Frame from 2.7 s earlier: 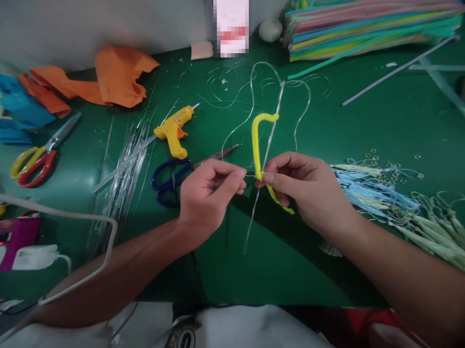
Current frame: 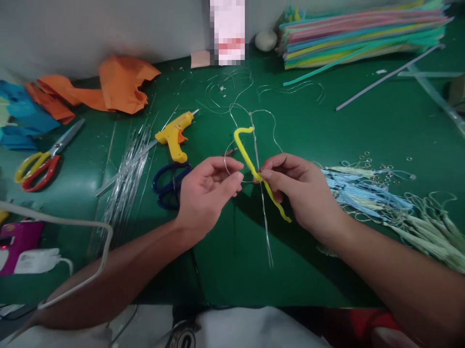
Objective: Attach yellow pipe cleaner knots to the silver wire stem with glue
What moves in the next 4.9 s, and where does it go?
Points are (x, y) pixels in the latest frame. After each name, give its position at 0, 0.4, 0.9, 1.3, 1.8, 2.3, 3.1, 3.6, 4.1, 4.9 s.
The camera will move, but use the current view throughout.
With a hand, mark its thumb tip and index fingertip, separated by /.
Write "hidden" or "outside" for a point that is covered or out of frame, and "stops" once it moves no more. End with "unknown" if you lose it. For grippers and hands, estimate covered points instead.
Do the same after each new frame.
silver wire frame with yellow pipe cleaner: (259, 177) (259, 176) (264, 181) (262, 181) (264, 179) (267, 182) (267, 181) (263, 180) stops
left hand: (243, 173)/(240, 167) (239, 176)/(235, 160) (239, 184)/(243, 175) (236, 192)/(238, 191) (237, 189)/(238, 192) (238, 188)/(242, 188) (245, 187)/(247, 188) (247, 188)/(250, 185) (248, 186)/(250, 184) (181, 137)/(161, 154)
right hand: (259, 172)/(264, 175) (263, 178)/(256, 178) (278, 176)/(258, 167) (260, 187)/(254, 181) (262, 185)/(266, 187) (275, 182)/(271, 180) (277, 181)/(275, 178) (270, 176)/(270, 178) (278, 191)/(294, 185) (270, 174)/(271, 170)

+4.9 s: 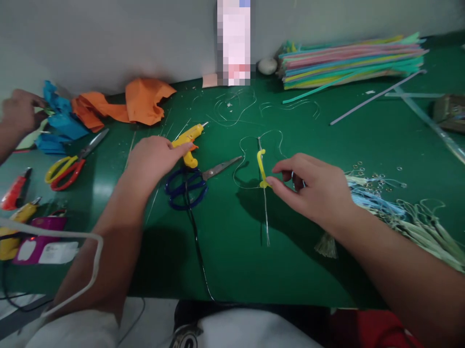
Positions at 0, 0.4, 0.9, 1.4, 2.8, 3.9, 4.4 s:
yellow hot glue gun: (185, 141) (186, 137) (217, 123) (242, 110) (314, 123) (292, 135) (289, 134)
left hand: (193, 145)/(174, 159) (189, 148)/(180, 158) (211, 138)/(208, 147) (280, 128)/(260, 133) (266, 168)/(251, 143) (283, 246)/(251, 232) (302, 205)/(300, 203)
right hand: (271, 178)/(272, 175) (266, 180)/(263, 175) (271, 181)/(275, 181) (249, 186)/(259, 175) (297, 147)/(295, 163) (275, 156)/(274, 165) (278, 147)/(289, 166)

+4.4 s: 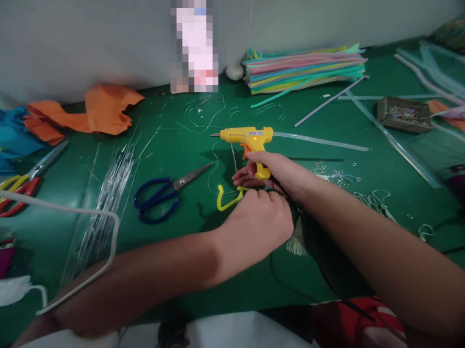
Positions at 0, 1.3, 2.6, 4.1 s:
yellow hot glue gun: (251, 140) (248, 142) (251, 141) (277, 127)
left hand: (269, 208)/(268, 206) (252, 193)/(254, 193) (220, 173)/(218, 174) (223, 199)/(234, 194)
right hand: (244, 153)/(253, 171) (241, 159)/(243, 169) (240, 160)/(242, 171) (261, 150)/(267, 168)

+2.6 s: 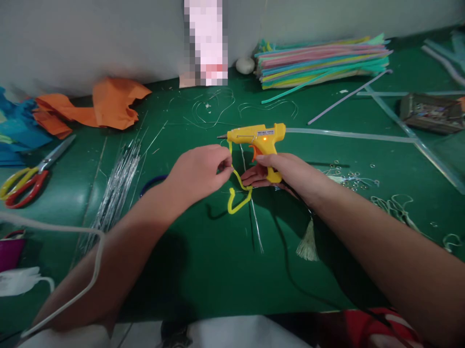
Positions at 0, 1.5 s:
yellow hot glue gun: (262, 138) (295, 124)
left hand: (228, 171)/(226, 172) (230, 199)/(242, 194)
right hand: (250, 158)/(252, 170) (275, 148)/(280, 168)

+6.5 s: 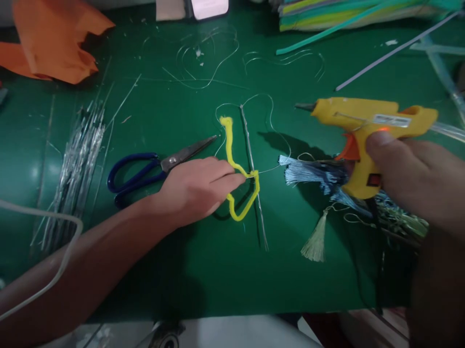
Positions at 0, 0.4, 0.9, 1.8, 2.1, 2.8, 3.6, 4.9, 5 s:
yellow hot glue gun: (371, 126) (346, 133) (359, 130) stops
left hand: (229, 181)/(242, 178) (228, 184)/(241, 177) (226, 183)/(241, 177) (226, 180)/(242, 178) (226, 182)/(242, 177) (228, 177)/(237, 175) (224, 183)/(244, 181) (237, 193)/(238, 199) (239, 195)/(239, 201)
right hand: (363, 134)/(348, 172) (337, 140)/(354, 168) (324, 167)/(337, 165) (273, 170)/(267, 173) (273, 170)/(267, 172) (274, 171)/(266, 171) (272, 178)/(263, 168) (259, 195)/(251, 194) (259, 195)/(251, 194)

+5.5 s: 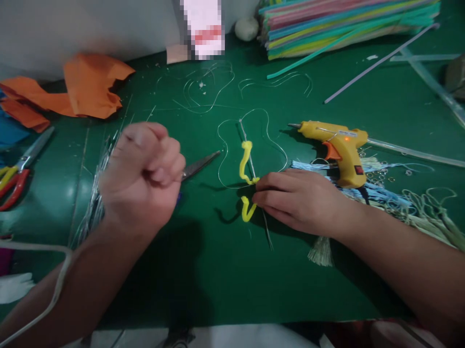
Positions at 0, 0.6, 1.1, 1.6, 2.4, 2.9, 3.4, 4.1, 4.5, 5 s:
left hand: (173, 131)/(161, 162) (182, 142)/(179, 109) (235, 172)/(252, 157) (251, 189)/(257, 183) (237, 163)/(233, 165) (35, 60)/(44, 78) unknown
right hand: (261, 201)/(254, 202) (259, 207)/(253, 203) (259, 213)/(256, 206) (259, 200)/(264, 187) (265, 200)/(265, 198) (266, 198)/(266, 194) (267, 201)/(262, 195) (266, 183)/(257, 180) stops

